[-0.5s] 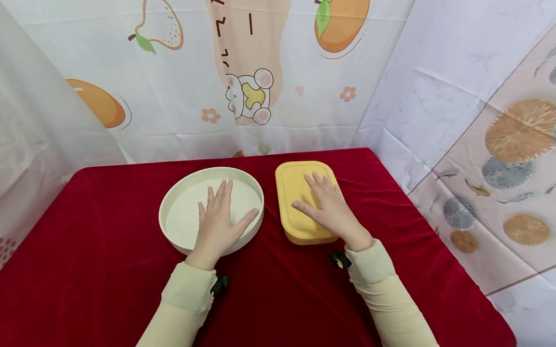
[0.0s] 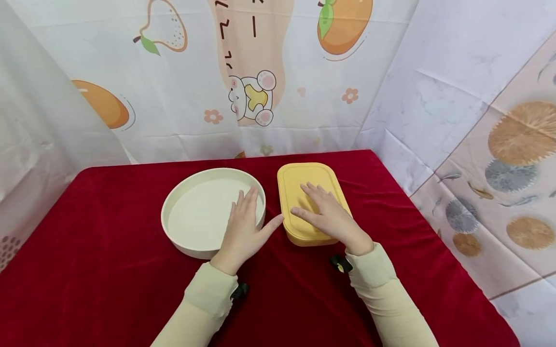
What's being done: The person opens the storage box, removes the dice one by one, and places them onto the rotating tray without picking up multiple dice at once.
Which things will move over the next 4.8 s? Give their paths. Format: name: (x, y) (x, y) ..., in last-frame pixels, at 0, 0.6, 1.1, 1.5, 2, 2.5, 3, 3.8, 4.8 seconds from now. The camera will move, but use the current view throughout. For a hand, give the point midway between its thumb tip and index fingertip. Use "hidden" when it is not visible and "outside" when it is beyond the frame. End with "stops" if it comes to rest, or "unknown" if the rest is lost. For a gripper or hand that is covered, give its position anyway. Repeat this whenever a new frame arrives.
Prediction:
yellow storage box lid: (313, 200) (313, 200) (313, 200) (313, 200) (313, 199) (314, 198) (314, 199) (315, 198) (321, 183)
left hand: (268, 202) (284, 210) (290, 213) (290, 217) (288, 219) (288, 223) (289, 224) (289, 224) (291, 219)

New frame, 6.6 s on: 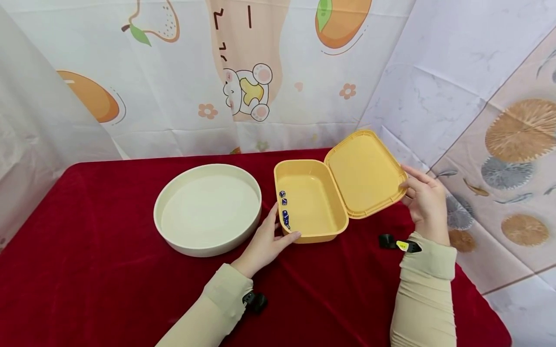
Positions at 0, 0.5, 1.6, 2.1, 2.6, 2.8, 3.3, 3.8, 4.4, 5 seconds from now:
yellow storage box lid: (365, 173) (363, 181) (361, 195) (361, 197) stops
left hand: (285, 217) (286, 216) (286, 216) (286, 217) (286, 217) (287, 217) (287, 217) (281, 206) (251, 187) (214, 181)
right hand: (401, 174) (400, 181) (393, 205) (391, 210) (391, 211) (391, 204) (386, 190) (381, 178) (379, 169) (366, 158)

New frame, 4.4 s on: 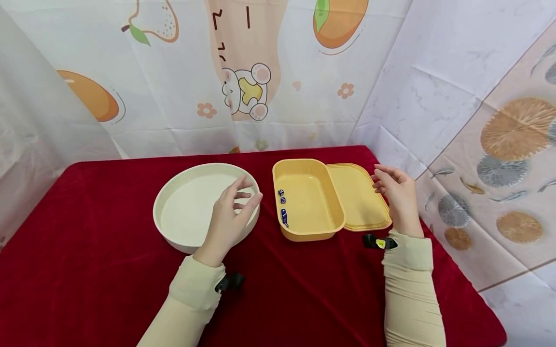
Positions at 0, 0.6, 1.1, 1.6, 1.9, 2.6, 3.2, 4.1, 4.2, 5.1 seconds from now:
left hand: (250, 185) (213, 180) (184, 190) (167, 202) (168, 207) (166, 215) stops
right hand: (375, 167) (362, 157) (326, 156) (308, 150) (301, 148) (288, 155) (285, 163) (279, 178) (279, 181) (276, 193)

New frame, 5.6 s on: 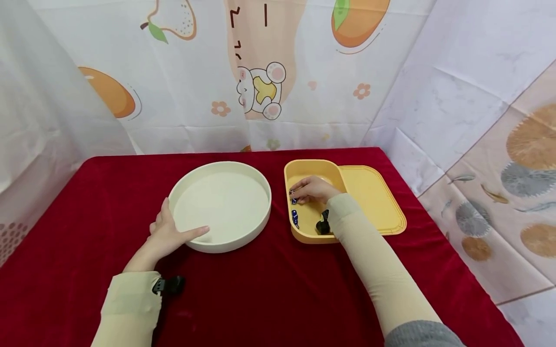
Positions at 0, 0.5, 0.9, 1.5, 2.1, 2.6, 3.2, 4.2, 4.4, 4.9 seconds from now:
blue die with white dots: (292, 193) (293, 193) (292, 191) (292, 186) (286, 169) (274, 166) (259, 166) (228, 181) (226, 186) (220, 198)
right hand: (289, 195) (289, 196) (290, 195) (291, 188) (284, 170) (271, 168) (256, 168) (224, 184) (223, 188) (216, 201)

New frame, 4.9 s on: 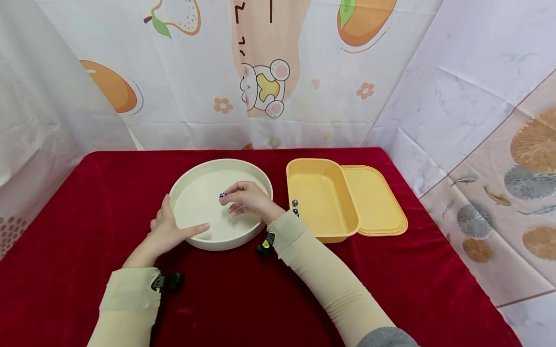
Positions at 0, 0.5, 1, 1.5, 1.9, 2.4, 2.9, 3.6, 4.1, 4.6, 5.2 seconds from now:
blue die with white dots: (222, 196) (220, 205) (220, 210) (221, 213) stops
right hand: (218, 199) (215, 208) (215, 214) (215, 215) (216, 210) (217, 200) (227, 195) (261, 184) (278, 179) (290, 174) (295, 171)

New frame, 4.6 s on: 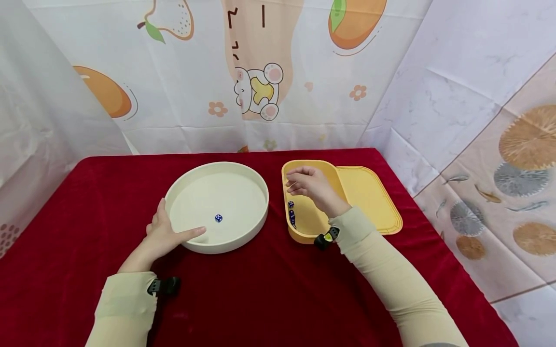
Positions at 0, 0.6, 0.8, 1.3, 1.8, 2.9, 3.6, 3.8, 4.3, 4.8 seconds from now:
blue die with white dots: (291, 204) (291, 204) (291, 204) (291, 204) (291, 204) (290, 205) (290, 204) (290, 202) (291, 195) (292, 187)
right hand: (285, 175) (289, 172) (291, 172) (290, 177) (288, 186) (288, 204) (289, 206) (289, 205) (289, 196) (291, 187)

